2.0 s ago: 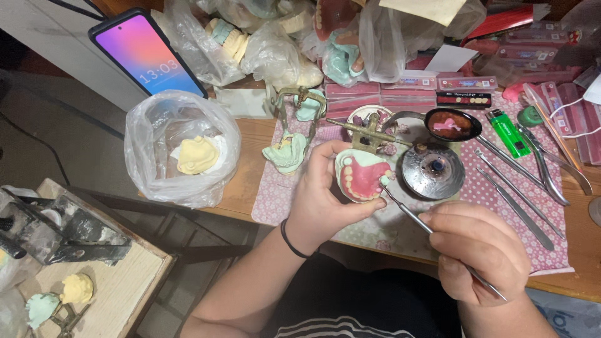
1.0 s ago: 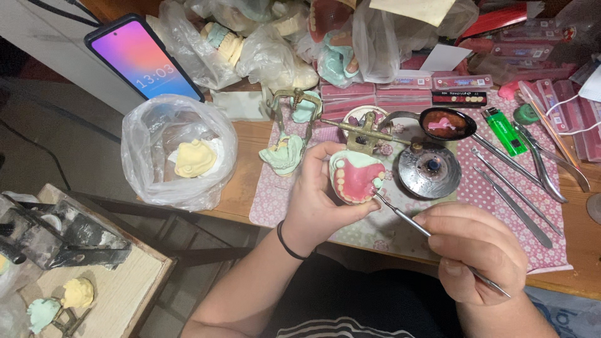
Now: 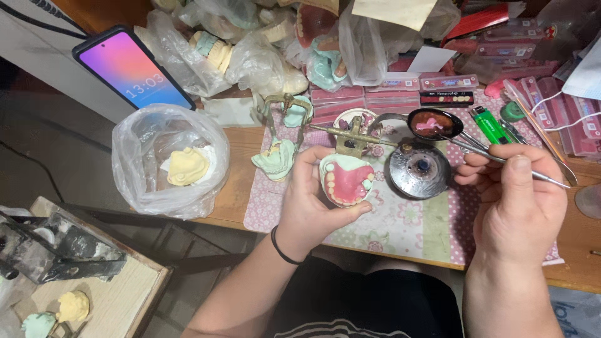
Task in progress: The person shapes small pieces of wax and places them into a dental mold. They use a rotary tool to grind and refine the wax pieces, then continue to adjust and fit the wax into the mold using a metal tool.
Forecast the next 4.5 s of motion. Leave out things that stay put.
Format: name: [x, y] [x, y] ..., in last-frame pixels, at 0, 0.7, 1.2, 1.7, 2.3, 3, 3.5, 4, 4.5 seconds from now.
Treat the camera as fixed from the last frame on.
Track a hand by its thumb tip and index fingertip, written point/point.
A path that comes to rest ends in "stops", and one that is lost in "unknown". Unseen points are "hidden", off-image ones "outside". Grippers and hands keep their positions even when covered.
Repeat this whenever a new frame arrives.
metal wax carving tool: [504, 162] [431, 228] [423, 239] [423, 244] [428, 241] [420, 245] [424, 244] [426, 241] [488, 184]
right hand: [519, 153]/[497, 154] [441, 244]/[424, 227] [432, 257]/[414, 236] [431, 264]/[412, 243] [438, 255]/[420, 239] [430, 267]/[409, 242] [435, 263]/[414, 241] [439, 260]/[419, 237] [506, 174]/[486, 178]

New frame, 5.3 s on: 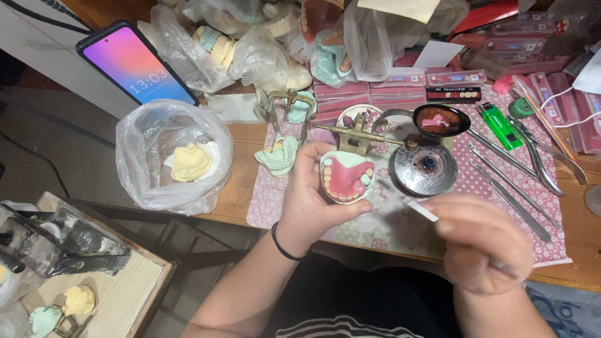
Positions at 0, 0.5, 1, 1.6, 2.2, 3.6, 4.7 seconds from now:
metal wax carving tool: [451, 230] [426, 239] [422, 242] [422, 244] [425, 240] [427, 241] [522, 174]
right hand: [465, 254]/[438, 228] [437, 263]/[416, 238] [429, 265]/[412, 241] [428, 266]/[411, 242] [434, 259]/[413, 237] [440, 262]/[419, 237] [535, 178]/[520, 166]

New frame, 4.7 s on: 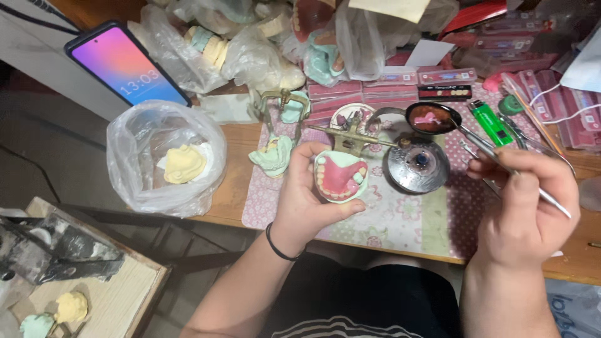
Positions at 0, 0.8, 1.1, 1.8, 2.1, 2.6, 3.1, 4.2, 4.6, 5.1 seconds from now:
dental cast with pink wax denture on brass articulator arm: [339, 177] [332, 173] [325, 169] [217, 193] [188, 209] [176, 218] [236, 194] [209, 173] [219, 179] [225, 179]
metal wax carving tool: [512, 169] [513, 203] [475, 194] [481, 202] stops
left hand: [362, 207]/[327, 153] [355, 203]/[320, 149] [347, 197]/[312, 146] [243, 222]/[214, 164] [212, 247]/[185, 177] [211, 244]/[179, 192] [253, 231]/[254, 182] [233, 196]/[202, 150] [242, 202]/[217, 159] [247, 204]/[222, 158]
right hand: [525, 173]/[510, 161] [489, 207]/[493, 195] [483, 203]/[476, 194] [331, 244]/[349, 186] [296, 271]/[320, 200] [293, 226]/[286, 205] [293, 217]/[290, 205] [292, 197]/[287, 192] [319, 181]/[315, 175] [323, 179]/[320, 171]

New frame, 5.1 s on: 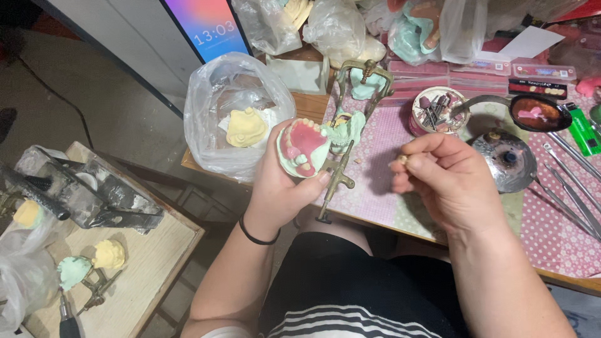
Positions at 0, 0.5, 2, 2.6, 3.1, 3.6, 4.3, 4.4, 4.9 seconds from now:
dental cast with pink wax denture on brass articulator arm: [303, 147] [301, 145] [397, 185] [387, 193] [386, 194] [386, 194] [385, 195] [384, 195] [346, 158]
small ivory artificial tooth: [403, 160] hidden [442, 168] [395, 189] [395, 190] [395, 190] [399, 189] [398, 188] hidden
left hand: [325, 176]/[301, 125] [316, 174]/[299, 124] [383, 215]/[404, 175] [375, 220]/[401, 180] [375, 219]/[401, 181] [375, 222]/[403, 178] [373, 222]/[400, 179] [373, 223]/[400, 179] [350, 196]/[353, 143]
right hand: [409, 162]/[406, 152] [376, 161]/[371, 156] [437, 177]/[447, 153] [402, 192]/[398, 180] [406, 189]/[397, 182] [408, 188]/[397, 182] [403, 189]/[393, 180] [403, 190]/[393, 179] [403, 169]/[398, 159]

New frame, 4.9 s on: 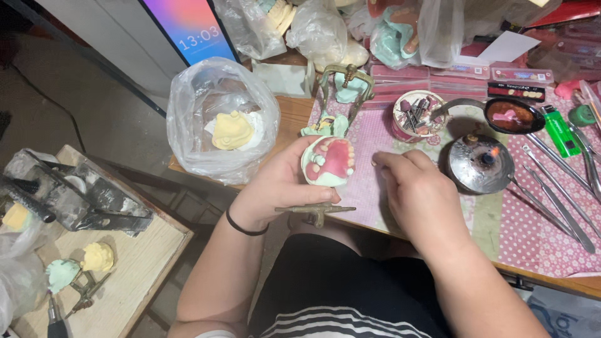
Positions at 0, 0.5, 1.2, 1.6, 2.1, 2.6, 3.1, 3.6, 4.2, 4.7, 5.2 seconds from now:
dental cast with pink wax denture on brass articulator arm: [329, 161] [346, 164] [384, 188] [378, 196] [377, 198] stops
small ivory artificial tooth: hidden hidden [428, 182] [401, 190] [377, 201] [378, 202] [377, 202] [376, 201] [375, 203] [381, 197] [381, 202]
left hand: [332, 199]/[335, 147] [344, 195]/[349, 151] [374, 220]/[395, 180] [367, 224]/[394, 184] [367, 226]/[393, 189] [368, 227]/[398, 182] [367, 227]/[401, 173] [366, 228]/[399, 175] [364, 229]/[398, 176] [366, 229]/[400, 177] [364, 229]/[396, 184]
right hand: [386, 172]/[382, 162] [406, 173]/[403, 161] [424, 194]/[448, 167] [403, 197]/[404, 181] [383, 208]/[378, 195] [384, 210]/[380, 199] [384, 212]/[380, 195] [384, 204]/[382, 197] [384, 206]/[380, 200] [386, 205]/[378, 191] [386, 214]/[384, 198]

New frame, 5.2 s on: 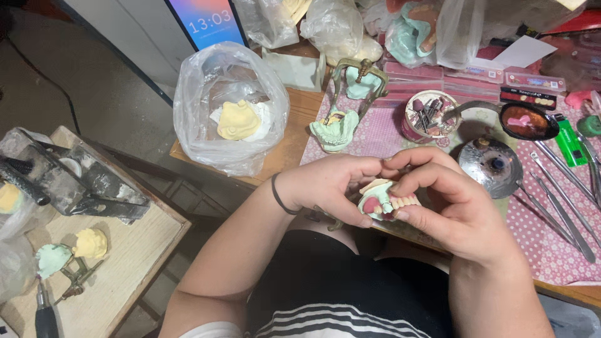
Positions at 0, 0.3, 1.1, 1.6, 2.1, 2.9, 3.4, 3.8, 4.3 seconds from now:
dental cast with pink wax denture on brass articulator arm: [386, 200] [384, 200] [385, 197] [385, 197] [385, 196] [267, 153] [244, 175] [231, 184] [246, 192]
left hand: [372, 227]/[406, 183] [371, 226]/[403, 180] [375, 225]/[407, 175] [375, 224]/[405, 183] [375, 223]/[405, 180] [290, 183]/[272, 134] [275, 194]/[260, 147] [261, 202]/[249, 163] [277, 211]/[271, 180]
right hand: [398, 213]/[397, 197] [400, 217]/[401, 199] [400, 202]/[393, 199] [402, 196]/[393, 187] [401, 193]/[393, 186] [359, 153]/[364, 109] [381, 99]/[403, 66] [331, 174]/[335, 168] [350, 188]/[349, 172]

